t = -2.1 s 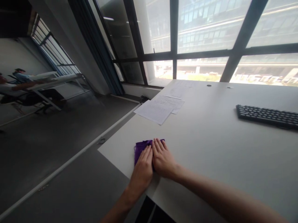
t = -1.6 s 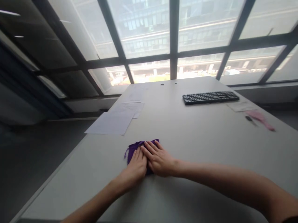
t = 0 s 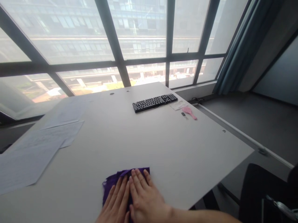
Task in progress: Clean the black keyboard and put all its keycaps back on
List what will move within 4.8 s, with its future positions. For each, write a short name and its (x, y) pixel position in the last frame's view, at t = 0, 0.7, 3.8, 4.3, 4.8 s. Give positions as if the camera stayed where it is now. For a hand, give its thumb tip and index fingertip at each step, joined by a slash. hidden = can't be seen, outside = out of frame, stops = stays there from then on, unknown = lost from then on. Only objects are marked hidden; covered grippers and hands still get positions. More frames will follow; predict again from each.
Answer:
purple cloth drawstring pouch: (127, 191) (201, 128) (206, 129) stops
right hand: (129, 205)/(130, 178) (212, 128)/(203, 122) unknown

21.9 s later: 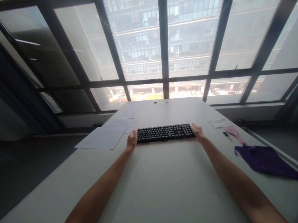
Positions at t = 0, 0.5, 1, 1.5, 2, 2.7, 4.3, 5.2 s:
black keyboard: (165, 133) (165, 133) (164, 127) (162, 119) (163, 121) (165, 121) stops
right hand: (192, 123)/(190, 127) (193, 125)/(191, 126) (194, 120)/(191, 121) (196, 113)/(193, 111) unknown

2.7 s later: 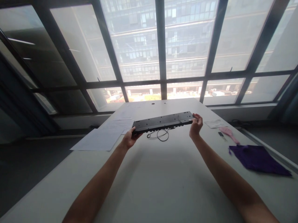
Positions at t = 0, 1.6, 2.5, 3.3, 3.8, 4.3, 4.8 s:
black keyboard: (162, 122) (163, 122) (163, 122) (163, 120) (164, 120) (163, 129) (163, 131)
left hand: (135, 128)/(137, 126) (137, 126)/(137, 125) (135, 127)/(134, 124) (121, 122)/(132, 122) (129, 122)/(136, 123) unknown
right hand: (194, 119)/(195, 114) (157, 115)/(162, 107) (191, 125)/(192, 117) (198, 122)/(194, 122) (196, 114)/(193, 121) (187, 118)/(185, 127) (187, 123)/(187, 126)

